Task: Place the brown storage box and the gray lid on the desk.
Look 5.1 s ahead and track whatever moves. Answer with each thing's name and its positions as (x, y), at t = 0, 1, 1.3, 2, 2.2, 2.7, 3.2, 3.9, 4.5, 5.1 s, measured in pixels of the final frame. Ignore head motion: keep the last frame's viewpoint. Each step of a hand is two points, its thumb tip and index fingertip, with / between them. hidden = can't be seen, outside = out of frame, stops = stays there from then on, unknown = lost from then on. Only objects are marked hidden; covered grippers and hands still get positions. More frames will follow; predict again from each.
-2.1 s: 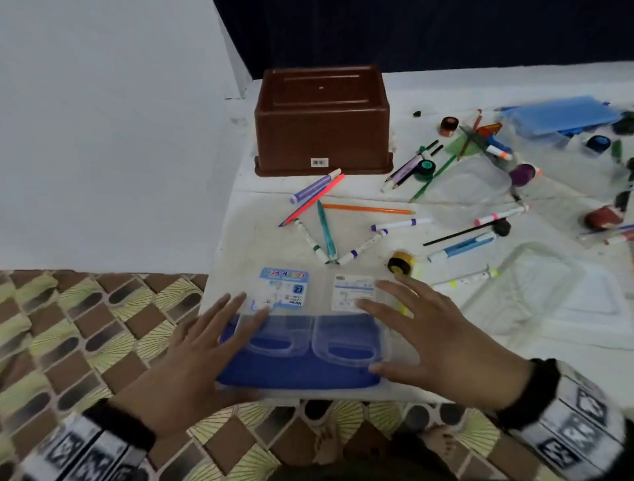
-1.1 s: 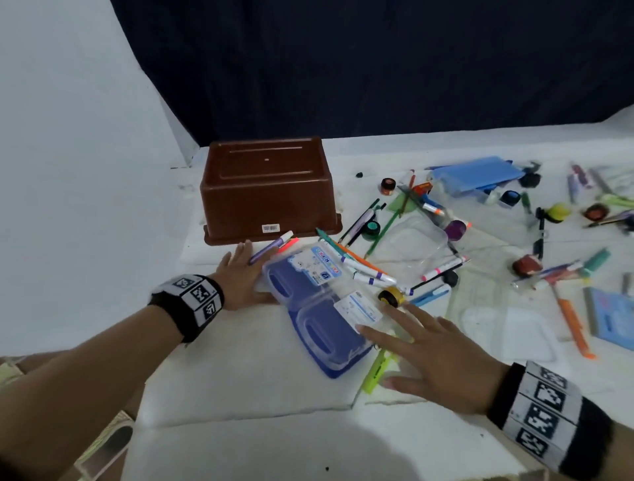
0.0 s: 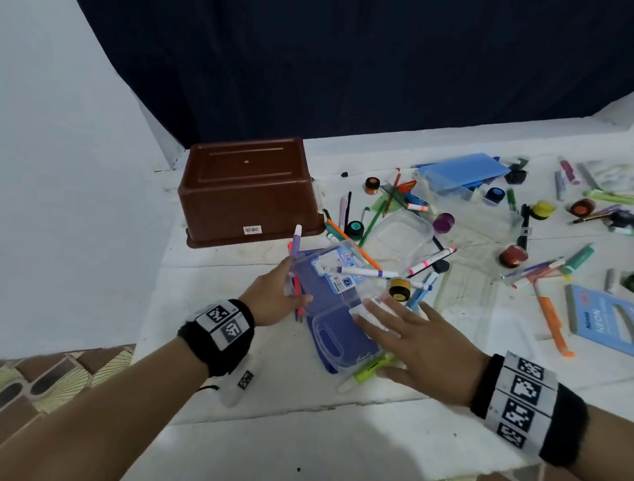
brown storage box: (251, 192) (251, 192) (251, 192) (251, 192) (251, 192) (251, 192) (247, 190) (237, 189) (225, 239) (223, 340)
blue and clear plastic case: (339, 305) (379, 290) (382, 288) (388, 285) (386, 283) (386, 302) (392, 288) (399, 270) stops
neon red pencil: (296, 288) (325, 289) (357, 291) stops
left hand: (313, 296)/(303, 257) (345, 271)/(332, 244) (364, 256)/(344, 245) (357, 256)/(348, 245) (357, 253)/(349, 246) (298, 232)/(299, 221) (183, 165)/(172, 162) (196, 238)/(156, 177) (139, 264)/(91, 222) (109, 357)/(109, 310)
right hand: (385, 389)/(366, 324) (410, 345)/(398, 290) (412, 341)/(399, 288) (418, 340)/(403, 283) (413, 319)/(395, 279) (346, 239)/(343, 239) (288, 162)/(295, 147) (284, 205)/(303, 158) (319, 233)/(330, 204) (351, 306)/(351, 274)

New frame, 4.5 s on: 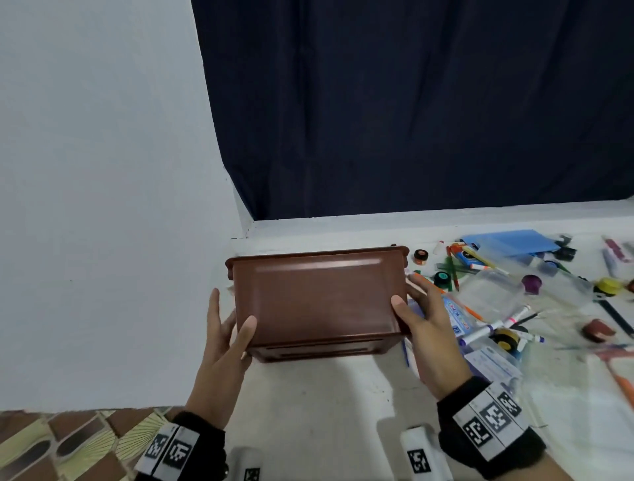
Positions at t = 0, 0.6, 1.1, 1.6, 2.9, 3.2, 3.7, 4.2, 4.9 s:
brown storage box: (319, 300) (333, 379) (332, 381) (322, 386) stops
gray lid: outside outside outside outside outside outside outside outside (602, 270)
left hand: (253, 318)/(217, 281) (223, 400)/(224, 357) (233, 401)/(231, 365) (510, 402)/(517, 400) outside outside outside outside outside/(626, 275)
right hand: (394, 300)/(403, 274) (434, 370)/(431, 338) (470, 385)/(465, 351) outside outside outside outside outside outside

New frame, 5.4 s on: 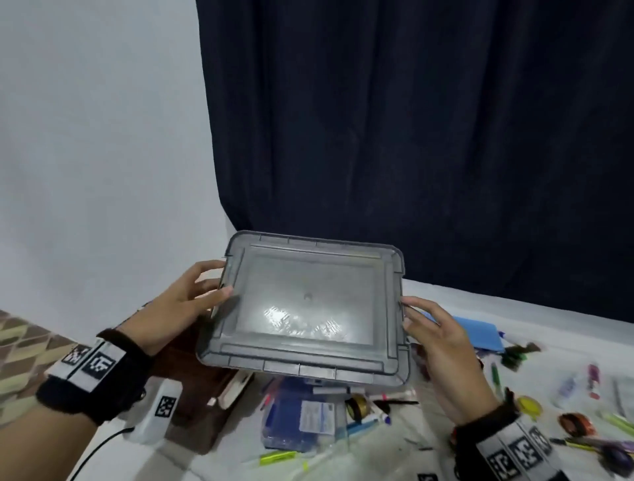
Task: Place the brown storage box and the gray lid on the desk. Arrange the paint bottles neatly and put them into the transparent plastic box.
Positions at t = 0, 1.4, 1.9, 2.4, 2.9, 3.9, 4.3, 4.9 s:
gray lid: (307, 307) (223, 303) (222, 307) (213, 306) stops
long transparent plastic box: (439, 352) (439, 352) (439, 352) (439, 352) (439, 352) (436, 351) (456, 345) (431, 400)
long transparent plastic lid: (351, 474) (351, 474) (351, 474) (351, 474) (351, 474) (375, 447) (402, 390) (423, 408)
left hand: (235, 286)/(233, 268) (130, 262)/(159, 276) (113, 278)/(145, 266) (145, 312)/(173, 306) outside/(369, 433) (398, 460)/(405, 398) (417, 394)/(407, 305) (419, 418)/(375, 349)
right hand: (405, 323)/(399, 303) (244, 291)/(248, 304) (228, 308)/(243, 293) (318, 377)/(315, 373) outside (454, 397)/(466, 363) (485, 346)/(475, 355) (513, 455)/(485, 387)

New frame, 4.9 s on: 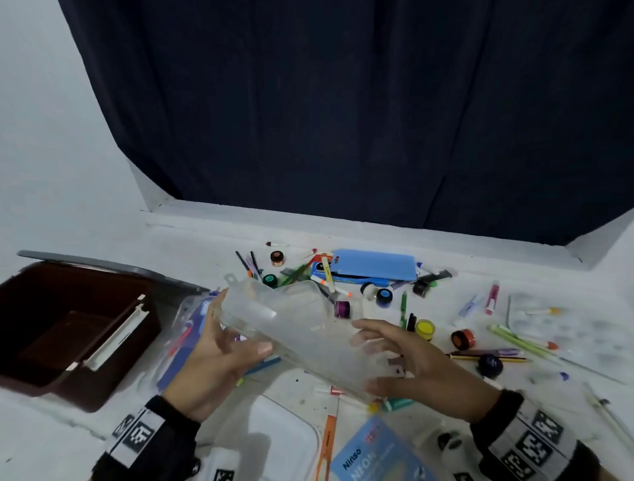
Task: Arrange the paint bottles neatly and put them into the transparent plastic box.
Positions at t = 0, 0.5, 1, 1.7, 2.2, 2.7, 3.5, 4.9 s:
long transparent plastic box: (307, 337) (259, 369) (227, 454) outside (281, 456) (290, 426) (290, 422) (287, 417)
long transparent plastic lid: (302, 345) (260, 372) (231, 457) outside (281, 459) (289, 430) (289, 426) (286, 421)
ochre yellow paint bottle: (246, 344) (246, 344) (246, 344) (246, 344) (246, 344) (246, 344) (246, 344) (250, 329)
red paint bottle: (354, 359) (354, 359) (354, 359) (354, 359) (354, 359) (354, 359) (354, 359) (371, 341)
left hand: (274, 359)/(256, 294) (211, 393)/(211, 303) outside/(200, 395) outside/(216, 454) (227, 475)/(254, 395) (240, 447)/(259, 371) (235, 438)/(259, 369) (251, 339)/(257, 324)
right hand: (363, 381)/(354, 320) (299, 434)/(299, 353) outside/(282, 419) outside/(286, 475) outside/(324, 411) (327, 470)/(335, 383) (334, 463)/(337, 385) (379, 350)/(371, 335)

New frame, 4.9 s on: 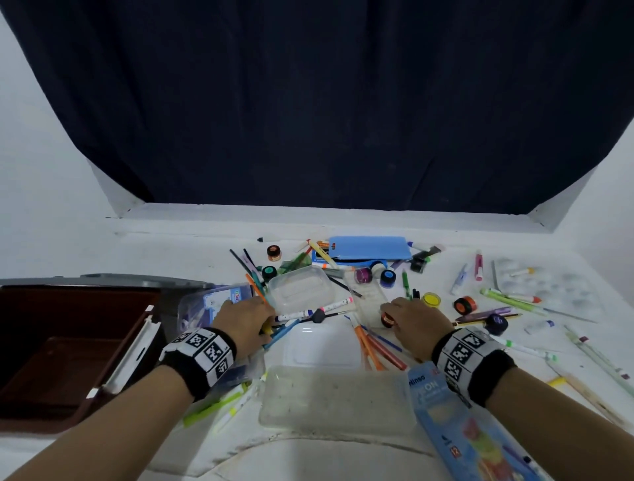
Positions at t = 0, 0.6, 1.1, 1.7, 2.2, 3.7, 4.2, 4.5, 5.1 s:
ochre yellow paint bottle: (267, 325) (267, 315) (270, 412) (264, 415) (263, 415) hidden (283, 408) stops
red paint bottle: (388, 318) (389, 313) (316, 392) (290, 408) (290, 411) hidden (283, 407) stops
green paint bottle: (481, 397) (481, 397) (481, 397) (481, 397) (481, 397) hidden (497, 392) (497, 391) (442, 341)
left hand: (271, 334)/(273, 319) (272, 323)/(278, 302) (285, 416)/(293, 392) (278, 424)/(284, 400) (271, 424)/(284, 391) (358, 369)/(355, 342) (505, 393)/(495, 363) (503, 397)/(498, 368) (442, 350)/(434, 326)
right hand: (399, 325)/(387, 312) (381, 313)/(374, 298) (314, 399)/(316, 381) (291, 414)/(290, 405) (301, 414)/(291, 411) (417, 351)/(406, 337) (506, 332)/(488, 317) (504, 325)/(494, 322) (475, 329)/(471, 315)

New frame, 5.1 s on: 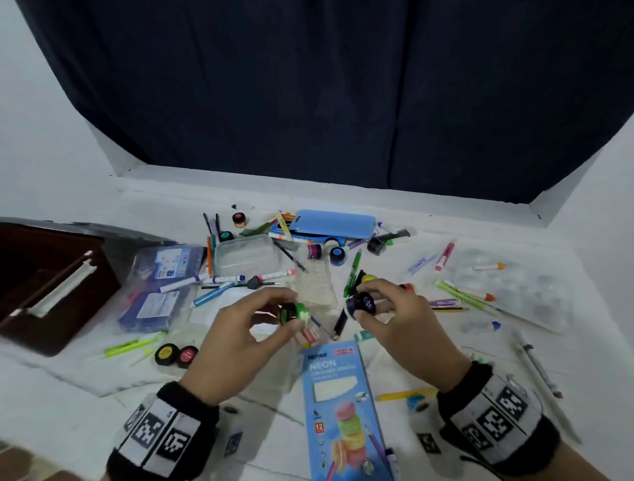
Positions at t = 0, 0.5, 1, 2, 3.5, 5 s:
green paint bottle: (292, 314) (180, 347) (195, 356) (187, 356) hidden hidden
dark violet paint bottle: (361, 304) (224, 343) (210, 360) (206, 360) hidden hidden
bright yellow paint bottle: (368, 281) (368, 281) (368, 281) (368, 281) (295, 245) (252, 367)
orange paint bottle: (406, 289) (406, 289) (406, 289) (406, 289) (344, 269) (271, 371)
left hand: (300, 325)/(300, 300) (190, 363)/(206, 339) (205, 373)/(218, 350) (267, 308)/(275, 298) (298, 252)/(296, 238) (254, 381)/(265, 364)
right hand: (357, 312)/(356, 297) (221, 353)/(230, 337) (212, 373)/(216, 360) (314, 299)/(318, 292) (336, 276)/(344, 262) (260, 378)/(265, 364)

